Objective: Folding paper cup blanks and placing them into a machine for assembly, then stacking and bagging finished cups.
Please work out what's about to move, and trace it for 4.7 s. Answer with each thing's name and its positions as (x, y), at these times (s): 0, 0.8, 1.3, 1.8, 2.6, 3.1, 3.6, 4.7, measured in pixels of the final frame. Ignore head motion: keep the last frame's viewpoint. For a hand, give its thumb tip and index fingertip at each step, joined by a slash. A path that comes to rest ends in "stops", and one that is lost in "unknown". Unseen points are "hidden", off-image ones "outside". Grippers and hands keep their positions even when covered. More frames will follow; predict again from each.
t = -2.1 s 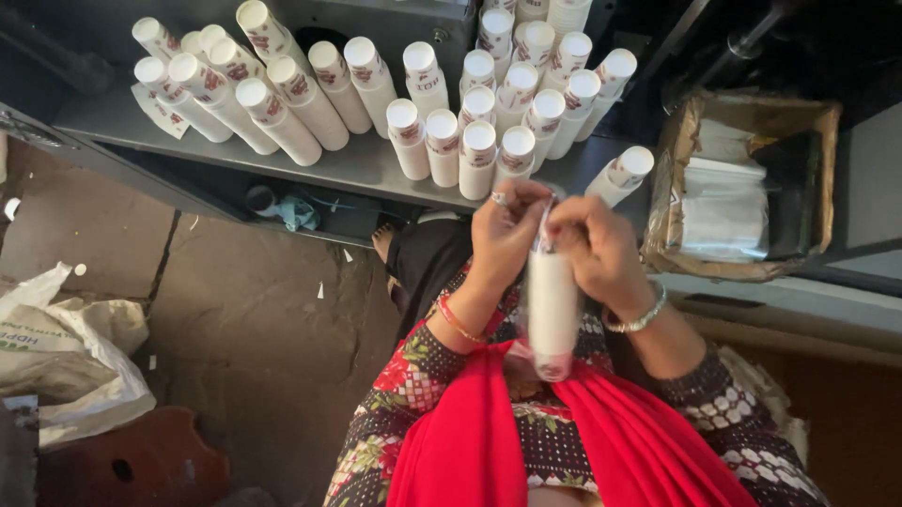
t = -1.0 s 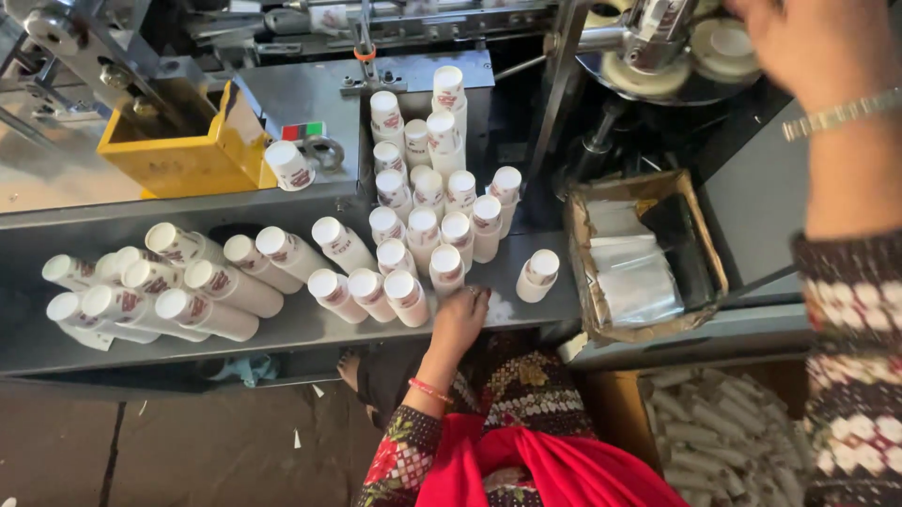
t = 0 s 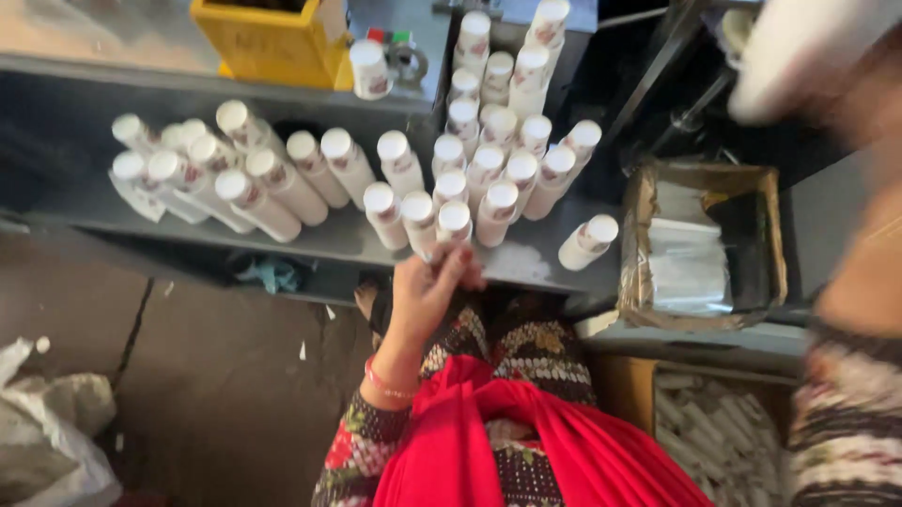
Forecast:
stack of white paper cups: hidden (521, 252) (500, 244) (501, 240) (498, 249) (487, 257) stops
stack of white paper cups: (588, 242) (588, 242) (588, 242) (588, 242) (588, 242) (521, 264) (516, 265) (525, 263)
left hand: (456, 256)/(468, 254) (507, 288)/(490, 275) (450, 235)/(442, 231) (452, 250)/(451, 245) (490, 275)/(487, 293) (489, 293)/(483, 310) (503, 288)/(498, 310) (485, 317)/(479, 333)

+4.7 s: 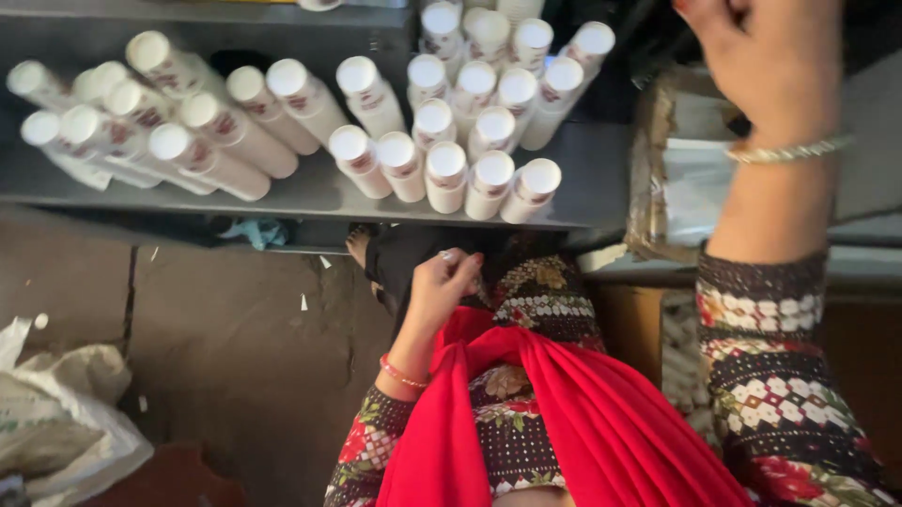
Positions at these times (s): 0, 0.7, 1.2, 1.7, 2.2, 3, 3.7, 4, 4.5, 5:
bunch of clear plastic bags: (698, 120) (698, 120) (657, 128) (747, 109) (701, 203) (688, 181) (673, 156) stops
clear plastic bag: hidden hidden hidden hidden hidden (631, 189) (555, 287) (533, 318) (596, 231) (625, 308)
left hand: (479, 257)/(476, 275) (483, 262)/(479, 278) (488, 271)/(484, 283) (487, 271)/(483, 283) (490, 280)/(484, 293) (491, 261)/(495, 271) (504, 253)/(500, 263) (515, 265)/(507, 257) (474, 249)/(477, 254) (512, 277)/(522, 250)

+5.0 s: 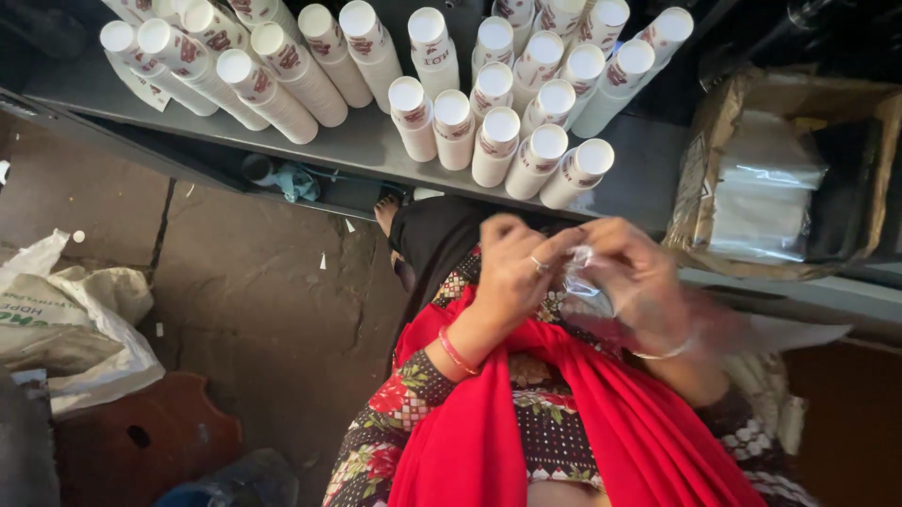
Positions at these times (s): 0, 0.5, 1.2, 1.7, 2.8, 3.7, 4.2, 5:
stack of white paper cups: (576, 173) (576, 173) (563, 224) (567, 322) hidden hidden hidden hidden
stack of white paper cups: (613, 87) (613, 87) (613, 87) (613, 87) (613, 87) (613, 87) (574, 172) (578, 175)
clear plastic bag: (676, 313) (725, 328) (576, 195) (567, 317) hidden hidden hidden hidden
clear plastic bag: hidden hidden hidden hidden hidden (581, 291) (536, 282) (695, 193)
left hand: (562, 257)/(581, 231) (584, 277)/(570, 284) (526, 227)/(530, 226) (563, 236)/(568, 226) (553, 236)/(556, 238) (550, 234)/(535, 241) (541, 254)/(526, 252) (542, 217)/(546, 217)
right hand: (574, 271)/(578, 257) (578, 254)/(582, 255) (571, 215)/(572, 201) (577, 250)/(579, 244) (757, 175)/(756, 169) (617, 169)/(634, 165) (581, 179)/(604, 159) (774, 192)/(761, 193)

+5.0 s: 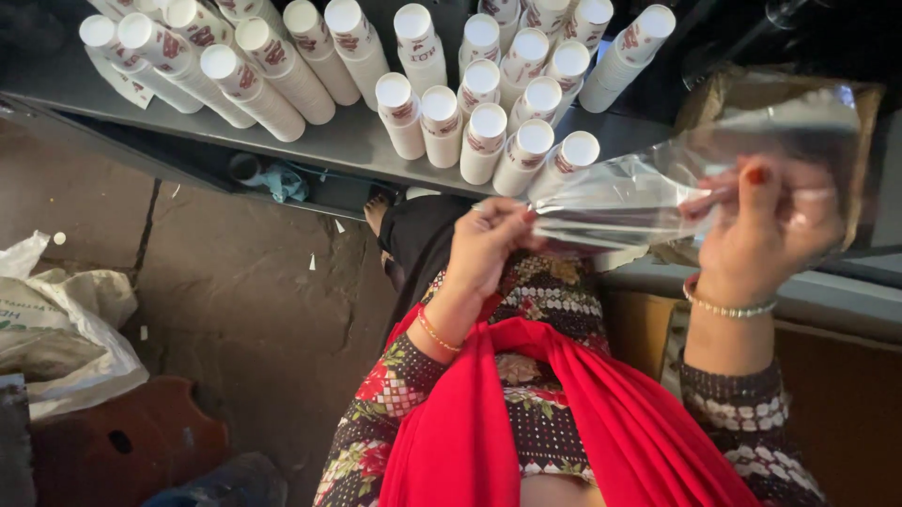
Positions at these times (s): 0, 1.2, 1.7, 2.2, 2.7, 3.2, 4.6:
stack of white paper cups: (565, 165) (565, 165) (547, 204) (554, 320) (579, 305) hidden hidden
stack of white paper cups: (626, 59) (626, 59) (626, 59) (626, 59) (626, 59) (626, 59) (635, 82)
clear plastic bag: (676, 183) (692, 339) (561, 177) (551, 319) (574, 303) hidden hidden
left hand: (530, 217)/(533, 217) (592, 290)/(583, 284) (509, 223)/(513, 224) (532, 227)/(538, 220) (574, 280)/(573, 265) (553, 253)/(551, 258) (562, 263)/(556, 258)
right hand: (753, 176)/(740, 178) (564, 227)/(573, 233) (541, 194)/(545, 179) (541, 256)/(542, 250) (605, 315)/(615, 300) (726, 160)/(727, 164) (659, 90)/(677, 84)

